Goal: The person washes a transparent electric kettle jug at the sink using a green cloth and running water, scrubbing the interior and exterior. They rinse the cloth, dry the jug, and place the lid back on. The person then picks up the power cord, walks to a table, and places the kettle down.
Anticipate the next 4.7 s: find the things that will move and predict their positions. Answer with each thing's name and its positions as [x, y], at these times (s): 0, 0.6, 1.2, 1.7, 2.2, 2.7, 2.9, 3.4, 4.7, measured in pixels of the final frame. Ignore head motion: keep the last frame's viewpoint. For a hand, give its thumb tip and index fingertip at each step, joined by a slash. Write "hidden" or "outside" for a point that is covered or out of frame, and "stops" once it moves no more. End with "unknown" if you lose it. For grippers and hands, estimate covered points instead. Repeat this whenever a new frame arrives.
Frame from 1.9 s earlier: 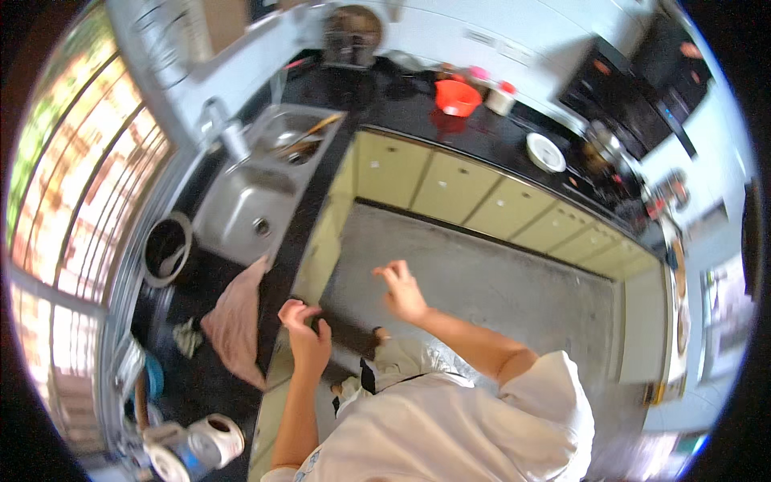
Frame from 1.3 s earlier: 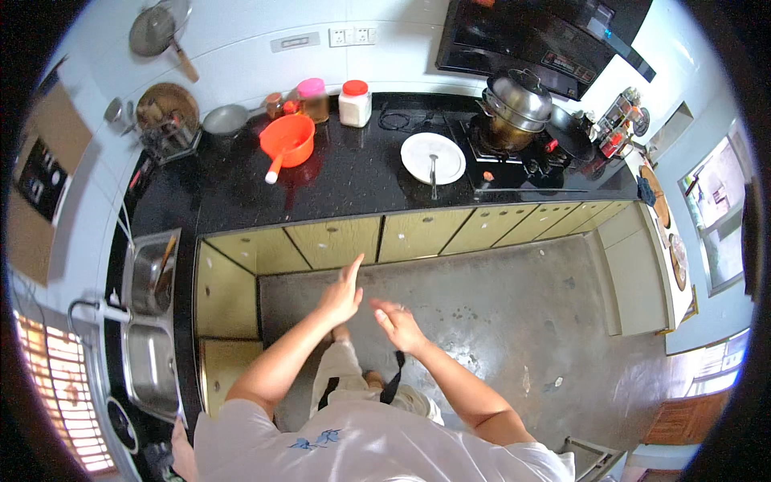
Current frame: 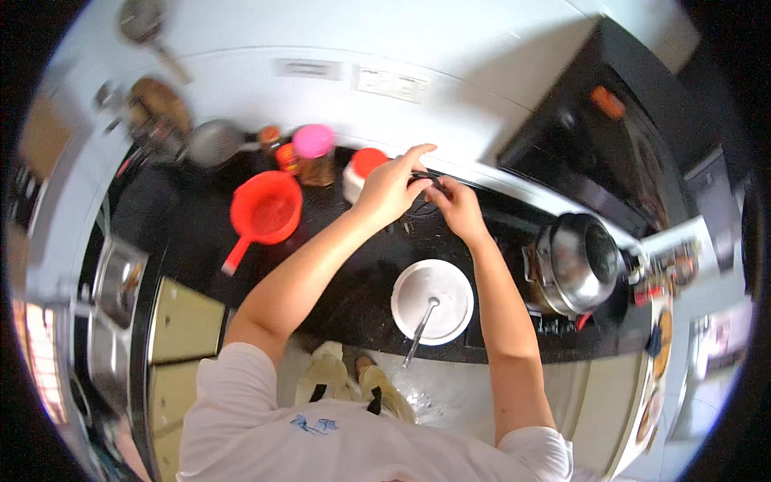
coiled black power cord: [422, 193] outside hidden hidden hidden hidden hidden hidden outside
left hand: [422, 184]/[427, 155] [172, 481]/[165, 466] outside outside unknown
right hand: [427, 193]/[429, 192] [138, 464]/[151, 464] unknown

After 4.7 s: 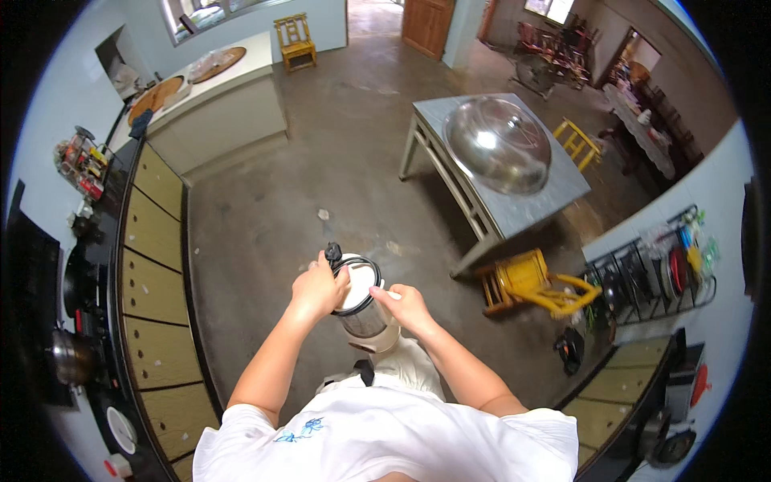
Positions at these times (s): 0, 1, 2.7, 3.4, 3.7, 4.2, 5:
white and glass electric kettle: [365, 304] [391, 63] [565, 72] [629, 122] [649, 143] [670, 169] [686, 190]
coiled black power cord: [354, 283] [390, 62] [567, 76] [630, 127] [651, 148] [671, 171] [686, 191]
left hand: [347, 271]/[319, 253] [387, 39]/[377, 41] [573, 62]/[572, 63] [637, 114]/[634, 115] [657, 135]/[654, 137] [676, 161]/[673, 159] [691, 183]/[688, 181]
right hand: [373, 291]/[392, 306] [397, 47]/[405, 58] [570, 63]/[566, 69] [637, 116]/[634, 122] [656, 137]/[654, 142] [676, 165]/[674, 172] [692, 188]/[690, 191]

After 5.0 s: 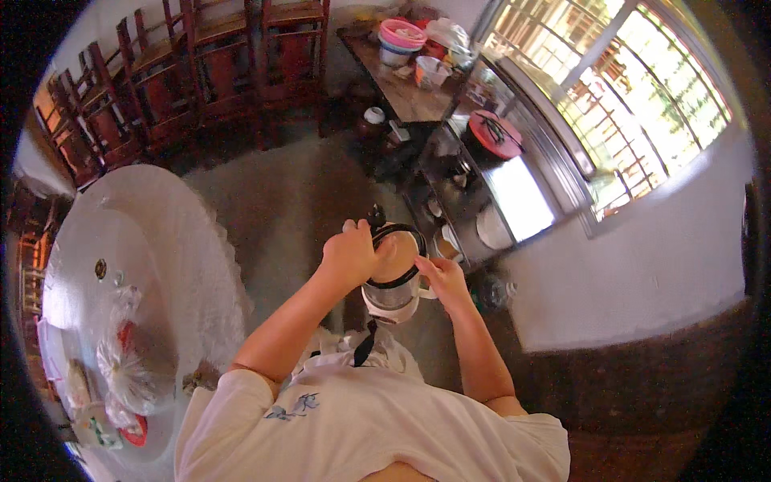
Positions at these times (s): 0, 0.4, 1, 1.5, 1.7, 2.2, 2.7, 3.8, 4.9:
white and glass electric kettle: [393, 275] [386, 144] [424, 76] [456, 84] [464, 83] [465, 81] [465, 83] [465, 86] [460, 75]
coiled black power cord: [392, 252] [391, 135] [435, 76] [472, 88] [476, 88] [473, 84] [475, 85] [478, 83] [471, 72]
clear plastic bowl with white contents: [431, 74] [431, 74] [431, 74] [431, 74] [431, 74] [431, 74] [431, 74] [431, 94] [430, 72]
left hand: [392, 243]/[359, 230] [389, 103]/[366, 99] [438, 50]/[431, 47] [475, 61]/[477, 63] [480, 63]/[482, 64] [480, 62]/[478, 60] [481, 63]/[477, 60] [417, 86]/[422, 86] [471, 55]/[470, 60]
right hand: [417, 259]/[421, 276] [407, 126]/[408, 140] [437, 66]/[434, 74] [466, 69]/[459, 74] [470, 68]/[462, 74] [473, 73]/[467, 79] [475, 73]/[474, 83] [428, 115]/[442, 119] [474, 67]/[475, 76]

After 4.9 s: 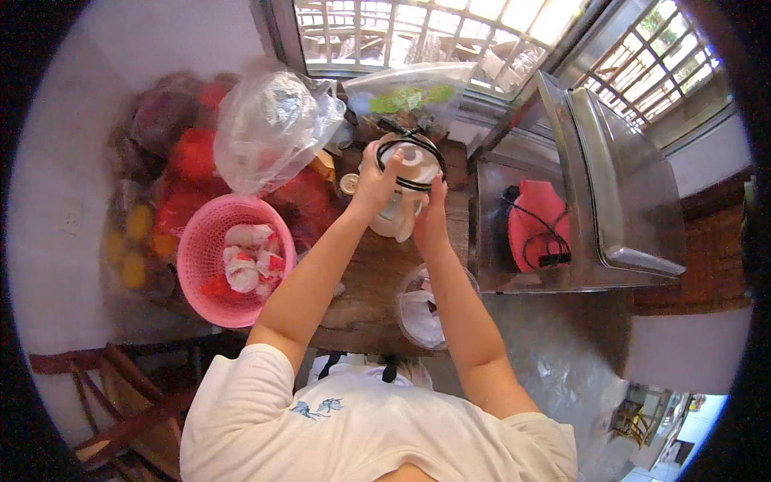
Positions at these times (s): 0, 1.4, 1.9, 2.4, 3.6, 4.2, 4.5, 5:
white and glass electric kettle: [402, 189] [398, 192] [398, 192] [398, 192] [398, 192] [409, 185] [406, 192] [424, 198]
coiled black power cord: [410, 161] [409, 165] [409, 165] [409, 165] hidden [415, 168] [418, 174] [449, 181]
translucent plastic bag with red print: [276, 127] [410, 33] [418, 68] [416, 75] [393, 178] [401, 185] [395, 191] [417, 197]
left hand: [404, 152]/[387, 143] [302, 39]/[262, 12] [315, 43]/[301, 31] [318, 66]/[313, 51] [345, 241]/[341, 219] [385, 226]/[379, 202] [393, 232]/[382, 206] [402, 250]/[399, 225]
right hand: [444, 178]/[432, 169] outside [539, 81]/[543, 69] [493, 135]/[496, 128] [465, 210]/[462, 195] [435, 164]/[423, 164] [431, 171]/[417, 171] [452, 191]/[440, 189]

